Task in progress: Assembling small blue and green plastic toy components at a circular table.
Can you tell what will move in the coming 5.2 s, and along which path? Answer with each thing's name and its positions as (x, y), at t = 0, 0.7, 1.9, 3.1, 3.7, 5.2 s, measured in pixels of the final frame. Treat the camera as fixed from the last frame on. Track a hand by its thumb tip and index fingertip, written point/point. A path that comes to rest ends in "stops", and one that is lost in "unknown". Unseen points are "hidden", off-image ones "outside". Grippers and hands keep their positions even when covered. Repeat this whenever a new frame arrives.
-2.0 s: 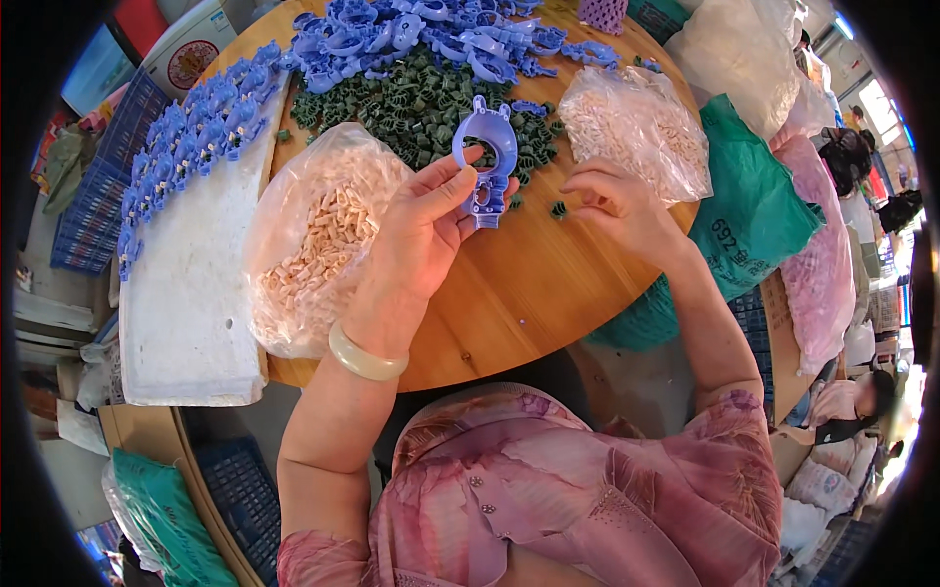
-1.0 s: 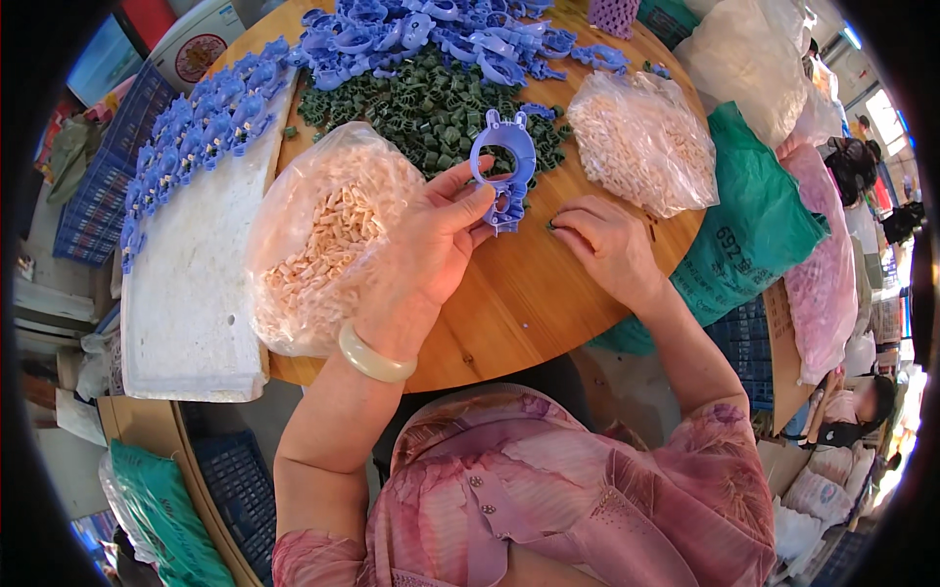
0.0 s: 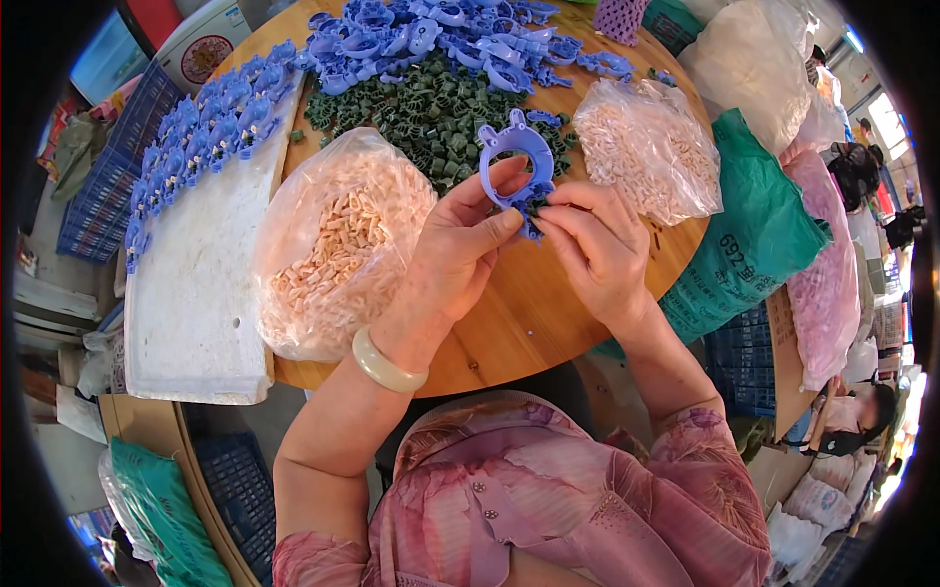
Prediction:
small dark green plastic piece: (536, 208) (528, 220) hidden (508, 192) (511, 189) (531, 229)
small beige plastic piece: hidden hidden hidden hidden (556, 249) (540, 222)
left hand: (517, 215)/(516, 161) (503, 197)/(527, 175) (500, 197)/(518, 179) (492, 180)/(507, 163) (488, 176)/(508, 160) (528, 239)/(519, 169)
right hand: (547, 224)/(553, 214) (537, 243)/(544, 225) (385, 213)/(377, 202) (578, 243)/(574, 234) (568, 256)/(573, 248) (553, 234)/(554, 216)

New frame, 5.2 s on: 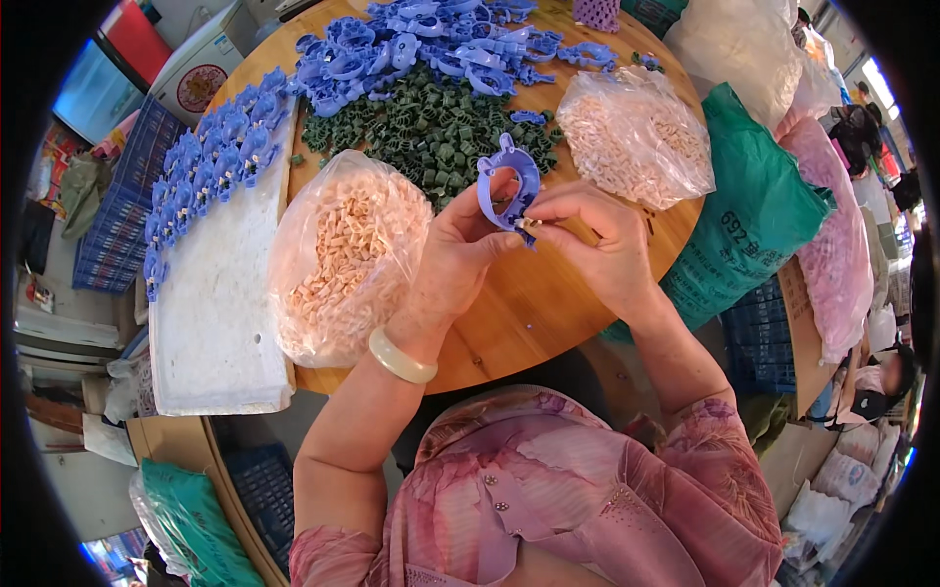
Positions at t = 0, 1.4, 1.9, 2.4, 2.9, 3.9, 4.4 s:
blue bear-shaped toy shell: (510, 188) (551, 219) (533, 206) (520, 202) (518, 202) (510, 196) (492, 180)
small dark green plastic piece: (521, 227) hidden hidden (540, 233) (539, 233) (530, 227) (514, 212)
small beige plastic piece: (526, 222) hidden hidden (527, 231) (526, 231) (517, 224) (502, 208)
left hand: (519, 238)/(505, 172) (557, 276)/(553, 190) (543, 258)/(537, 181) (522, 246)/(519, 183) (520, 243)/(519, 184) (511, 231)/(513, 181) (496, 213)/(497, 168)
right hand: (539, 231)/(538, 215) (565, 260)/(569, 256) (553, 243)/(554, 242) (665, 138)/(662, 127) (659, 147)/(656, 139) (658, 130)/(655, 129) (577, 216)/(575, 207)

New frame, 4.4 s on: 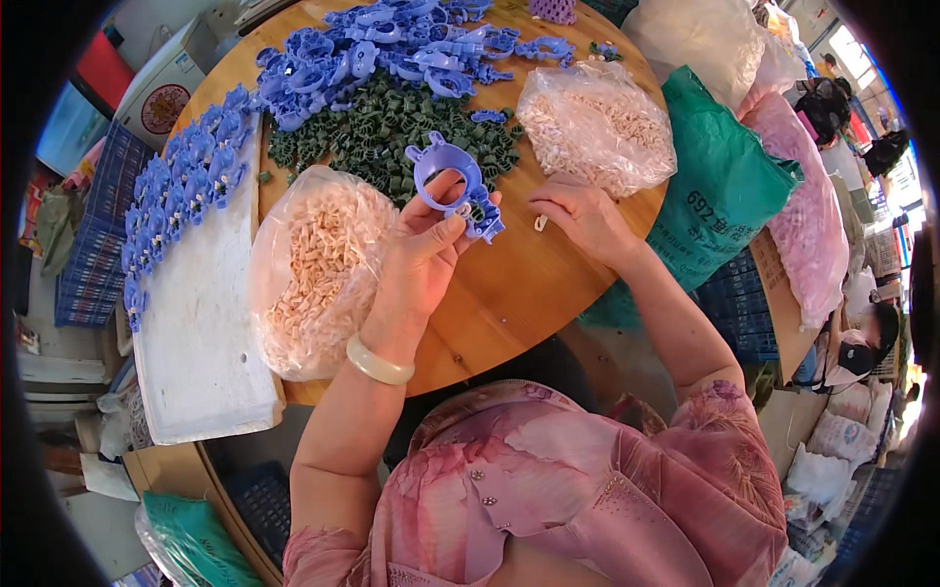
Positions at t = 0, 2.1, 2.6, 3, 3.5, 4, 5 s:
blue bear-shaped toy shell: (454, 185) (480, 199) (478, 198) (483, 199) (492, 204) (518, 185) (502, 217)
small dark green plastic piece: (477, 214) (498, 227) (492, 221) (495, 231) (499, 242) (495, 236) (488, 226)
small beige plastic piece: (466, 211) (492, 232) (489, 230) (488, 233) (487, 236) hidden hidden
small beige plastic piece: (540, 223) (500, 209) (500, 212) (505, 220) (510, 231) hidden hidden
left hand: (460, 217)/(458, 172) (492, 246)/(476, 183) (492, 243)/(476, 183) (494, 248)/(476, 178) (480, 234)/(491, 186) (505, 260)/(509, 201) (471, 222)/(480, 193)
right hand: (540, 211)/(538, 202) (517, 217)/(502, 199) (516, 220)/(513, 202) (510, 217)/(513, 212) (518, 181)/(515, 169) (538, 165)/(531, 173) (517, 193)/(542, 225)

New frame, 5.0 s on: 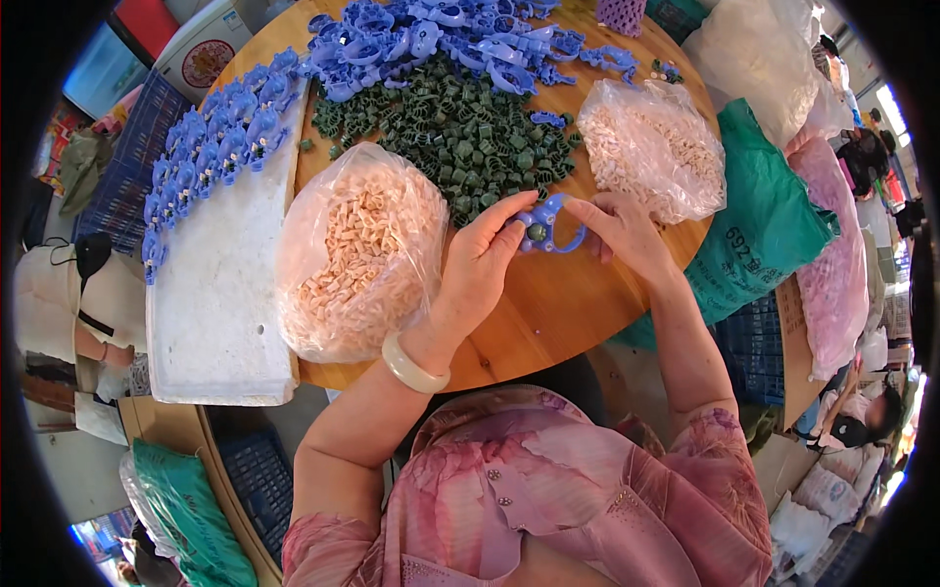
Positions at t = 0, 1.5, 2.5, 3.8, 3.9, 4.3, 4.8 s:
blue bear-shaped toy shell: (552, 225) (542, 223) (543, 232) (539, 218) (535, 216) (525, 210) (527, 211)
small dark green plastic piece: (536, 232) (522, 227) (524, 231) (510, 222) (506, 219) (495, 214) (500, 213)
small blue plastic lever: (548, 119) (548, 119) (548, 119) (566, 125) (579, 170) (593, 227) (588, 225)
left hand: (522, 225)/(534, 197) (504, 216)/(521, 196) (504, 218)/(520, 202) (492, 210)/(506, 195) (489, 208)/(504, 192) (477, 202)/(492, 187) (480, 202)/(494, 186)
right hand: (570, 203)/(588, 238) (562, 220)/(538, 208) (560, 221)/(546, 199) (569, 122)/(560, 112) (585, 159)/(578, 156) (604, 227)/(604, 212) (600, 235)/(594, 218)

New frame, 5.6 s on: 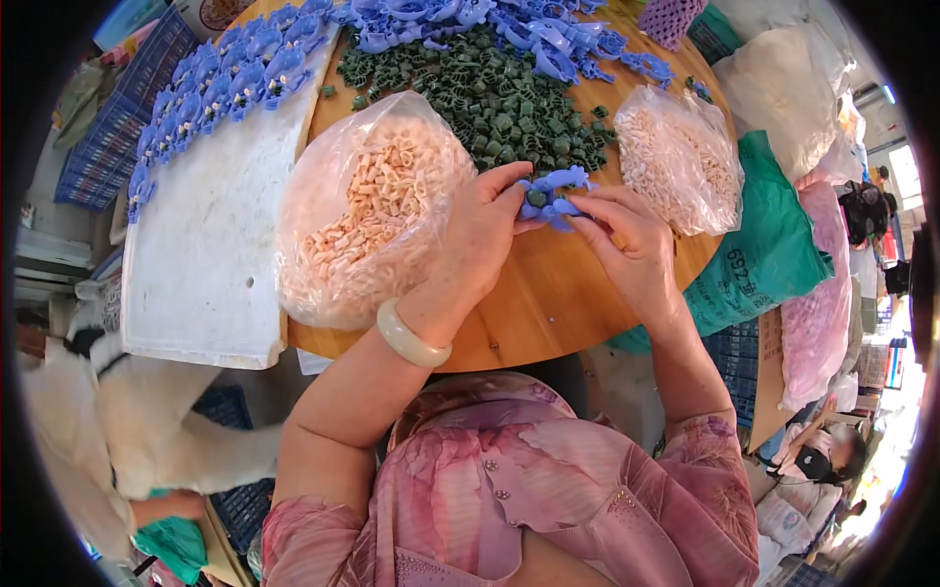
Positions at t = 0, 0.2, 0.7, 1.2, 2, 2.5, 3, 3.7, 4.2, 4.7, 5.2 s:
blue bear-shaped toy shell: (554, 194) (553, 194) (553, 197) (553, 198) (558, 199) (568, 202) (564, 196) (596, 194) (559, 163) (490, 100) (138, 191)
right hand: (579, 222)/(580, 202) (579, 223)/(578, 204) (578, 225)/(579, 204) (574, 232)/(574, 209) (579, 233)/(571, 212) (583, 239)/(574, 218) (578, 233)/(570, 213) (637, 182)/(620, 166) (590, 196)/(593, 179) (612, 171)/(616, 141) (585, 174)/(577, 161)

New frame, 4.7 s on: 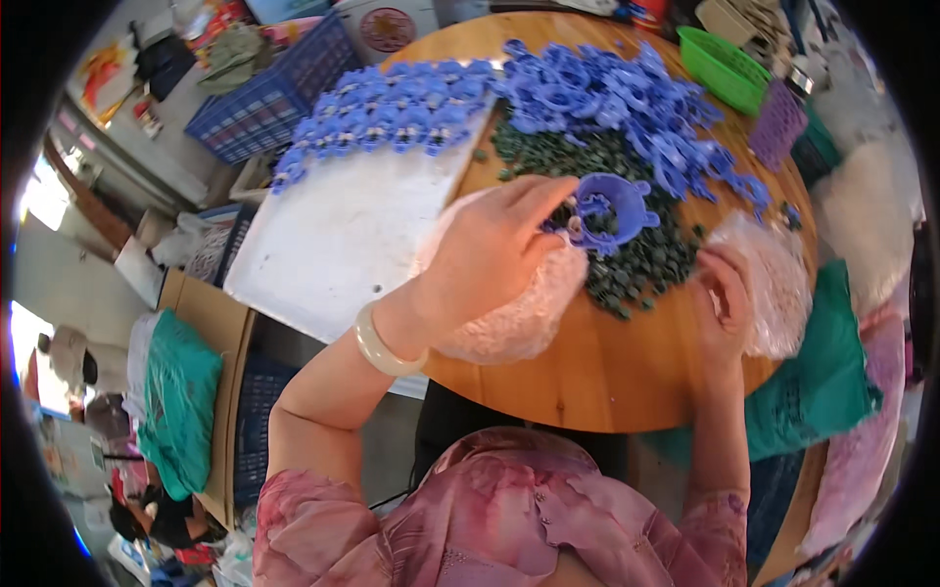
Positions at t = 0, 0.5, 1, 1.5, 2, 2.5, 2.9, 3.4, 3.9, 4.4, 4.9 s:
blue bear-shaped toy shell: (607, 213) (291, 172) (305, 169) stops
blue bear-shaped toy shell: (668, 173) (668, 173) (668, 173) (668, 173) (668, 173) (696, 184) (687, 221) (636, 238) (634, 243) (642, 253) (644, 257)
small dark green plastic piece: hidden hidden hidden hidden hidden (705, 254) (694, 263) (680, 276) (663, 290) (647, 287) (648, 292)
left hand: (551, 241)/(571, 181) (295, 196)/(276, 178) (308, 187)/(289, 170) (307, 171)/(289, 158) (641, 166)/(655, 158) (679, 181)/(678, 178) (661, 222)/(667, 218) (625, 241)/(635, 232) (620, 255)/(634, 229) (624, 271)/(641, 238) (624, 272)/(642, 240)
right hand: (690, 285)/(697, 261) (672, 283)/(667, 271) (664, 285)/(658, 275) (655, 283)/(651, 272) (664, 281)/(661, 271) (696, 260)/(701, 242) (682, 269)/(689, 250) (654, 298)/(666, 275) (669, 302)/(666, 286) (654, 296)/(658, 274) (653, 301)/(660, 279)

